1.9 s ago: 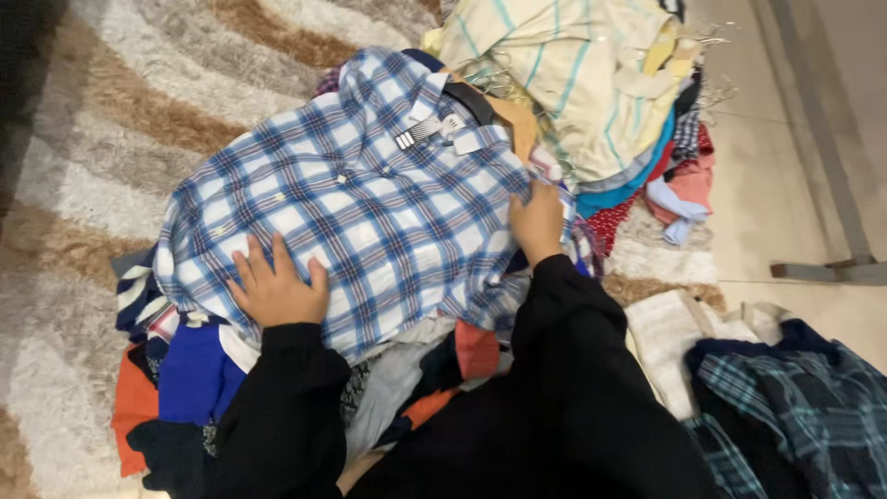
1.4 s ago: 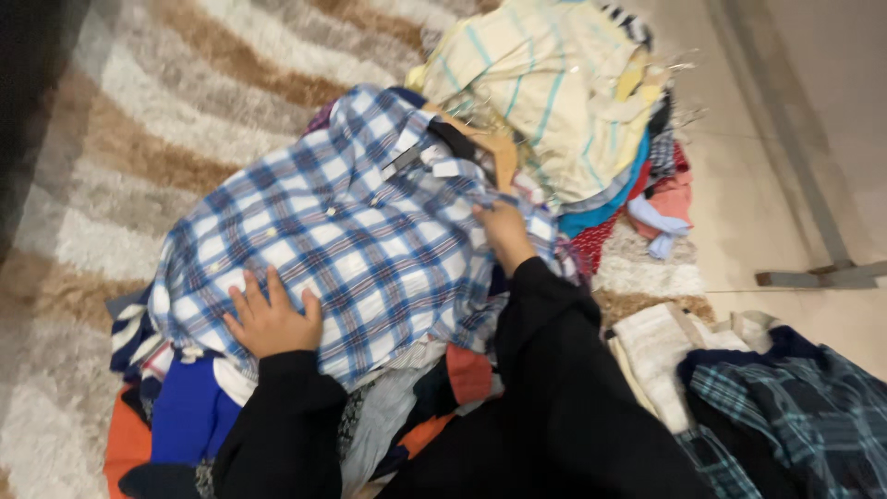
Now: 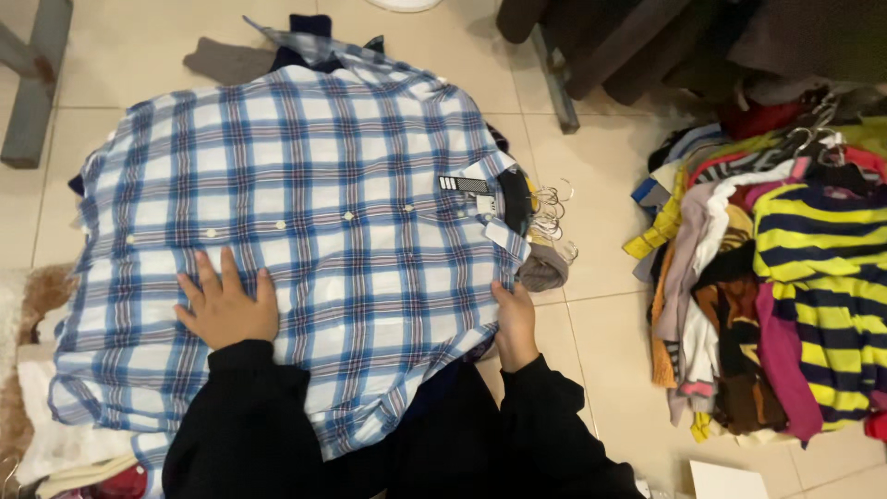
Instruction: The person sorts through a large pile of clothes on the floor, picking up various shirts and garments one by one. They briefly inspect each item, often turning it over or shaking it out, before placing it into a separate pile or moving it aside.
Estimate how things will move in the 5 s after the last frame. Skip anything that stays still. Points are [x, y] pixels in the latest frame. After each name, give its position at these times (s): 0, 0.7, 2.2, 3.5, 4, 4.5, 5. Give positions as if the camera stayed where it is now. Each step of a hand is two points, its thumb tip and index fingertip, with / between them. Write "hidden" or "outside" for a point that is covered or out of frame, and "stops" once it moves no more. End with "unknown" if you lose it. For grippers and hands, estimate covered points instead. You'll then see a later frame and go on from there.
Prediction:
blue and white plaid shirt: [298, 249] [349, 304] stops
left hand: [266, 282]/[228, 258] outside outside outside outside outside outside
right hand: [493, 285]/[495, 287] [320, 352]/[331, 331] outside outside outside outside outside

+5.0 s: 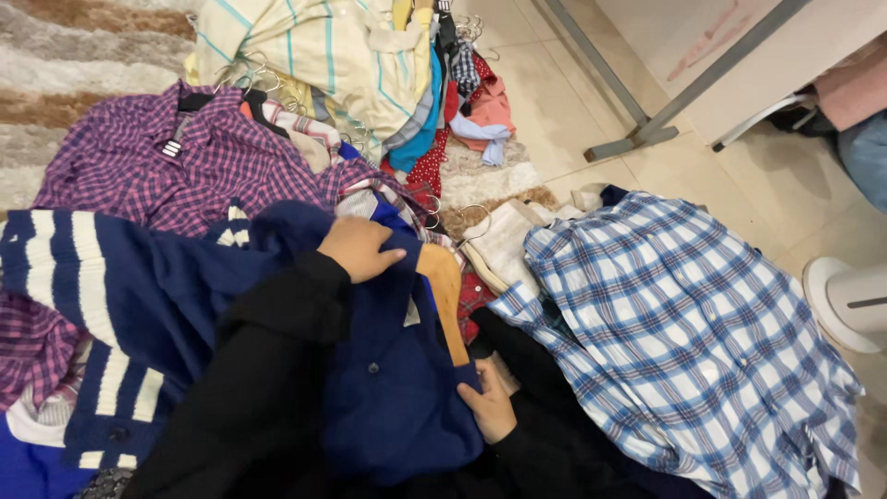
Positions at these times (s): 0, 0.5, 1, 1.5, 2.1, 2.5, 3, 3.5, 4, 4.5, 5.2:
navy cardigan on wooden hanger: [284, 333] [279, 302] [360, 254] [388, 242] [385, 287] [382, 299] [388, 302] [434, 253] [466, 253] [675, 293] [632, 326]
left hand: [405, 259]/[379, 257] [376, 299]/[371, 270] [179, 337]/[120, 337] [315, 321]/[311, 313] [348, 222]/[328, 163] [403, 260]/[370, 231] [401, 254]/[384, 217] [314, 303]/[262, 308] [364, 273]/[389, 256] [645, 233]/[665, 202] [547, 258]/[540, 252]
right hand: [462, 392]/[465, 378] [485, 349]/[484, 340] [583, 301]/[572, 298] [586, 318]/[568, 320] [542, 377]/[539, 373] [528, 380]/[529, 375] [522, 377]/[528, 361] [649, 347]/[645, 340] [707, 367]/[686, 366] outside outside

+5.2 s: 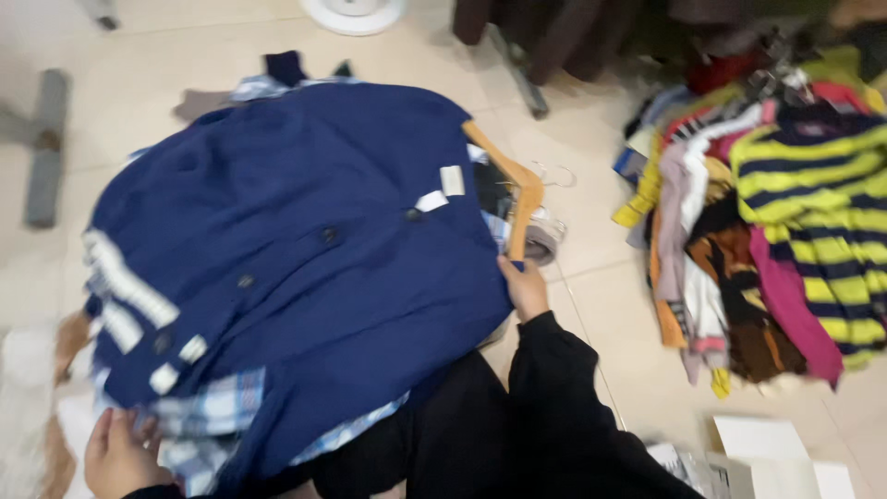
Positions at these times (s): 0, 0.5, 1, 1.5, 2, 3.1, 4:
navy cardigan on wooden hanger: [305, 256] [199, 227] stops
left hand: [118, 421]/[113, 418] outside outside outside outside outside outside
right hand: [502, 265]/[510, 275] [258, 378]/[270, 347] outside outside outside outside outside

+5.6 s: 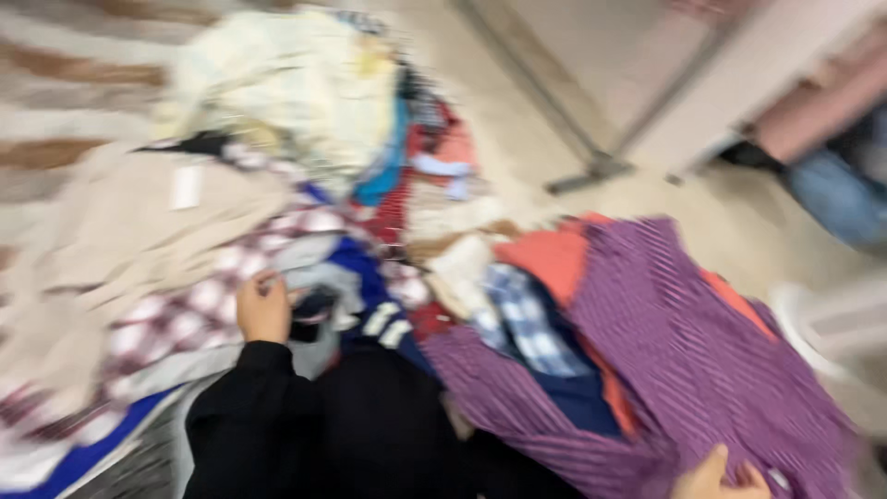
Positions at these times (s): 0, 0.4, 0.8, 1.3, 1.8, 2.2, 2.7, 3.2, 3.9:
beige knit top: [139, 243] [139, 243] [120, 180] [128, 172] [219, 126] [739, 170] [770, 431] [778, 427] hidden
left hand: [288, 289]/[285, 284] [142, 335]/[101, 317] [140, 318]/[126, 301] [144, 315]/[138, 297] [225, 276]/[148, 253] [451, 211]/[451, 166] [627, 409]/[635, 377] [617, 394]/[627, 369] [84, 311]/[59, 287]
right hand: [698, 434]/[728, 449] [404, 262]/[423, 244] [297, 178]/[301, 169] [286, 182]/[299, 182] [383, 187]/[388, 187] [779, 351]/[769, 357] outside outside [451, 273]/[469, 261]

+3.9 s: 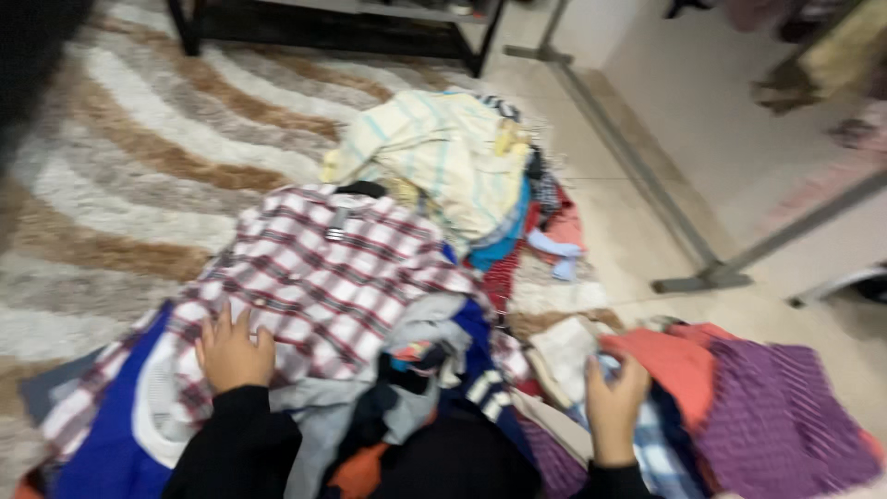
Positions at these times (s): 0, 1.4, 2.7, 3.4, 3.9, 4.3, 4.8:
red and white plaid shirt: [319, 284] [411, 203] [661, 425] [705, 416] stops
light grey pinstriped shirt: [333, 395] [333, 395] [333, 395] [333, 395] [280, 261] [287, 257] [497, 247]
left hand: [268, 345]/[254, 321] [347, 302]/[324, 269] [722, 464]/[731, 433] [222, 288]/[198, 262] [191, 299]/[172, 276] [197, 300]/[179, 274] [360, 232]/[363, 200]
right hand: [597, 374]/[615, 364] [577, 247]/[576, 251] outside [517, 336]/[542, 325] [379, 226]/[391, 221] [384, 229]/[396, 233] [611, 394]/[614, 400]

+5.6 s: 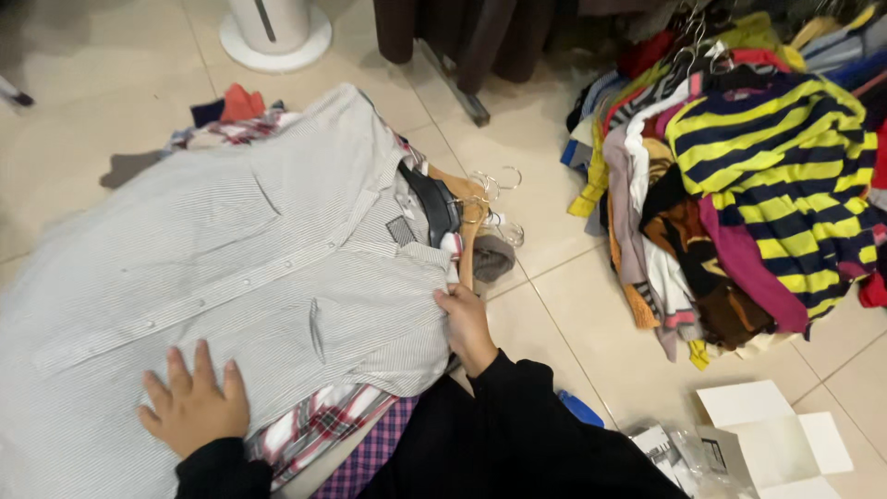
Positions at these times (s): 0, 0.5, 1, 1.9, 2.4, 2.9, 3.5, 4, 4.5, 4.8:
light grey pinstriped shirt: [236, 284] [237, 294] [218, 228] stops
left hand: [230, 374]/[200, 351] [241, 385]/[214, 365] outside outside outside outside outside outside outside outside
right hand: [438, 299]/[440, 303] [436, 302]/[441, 297] [290, 424]/[298, 390] outside outside outside outside outside outside outside

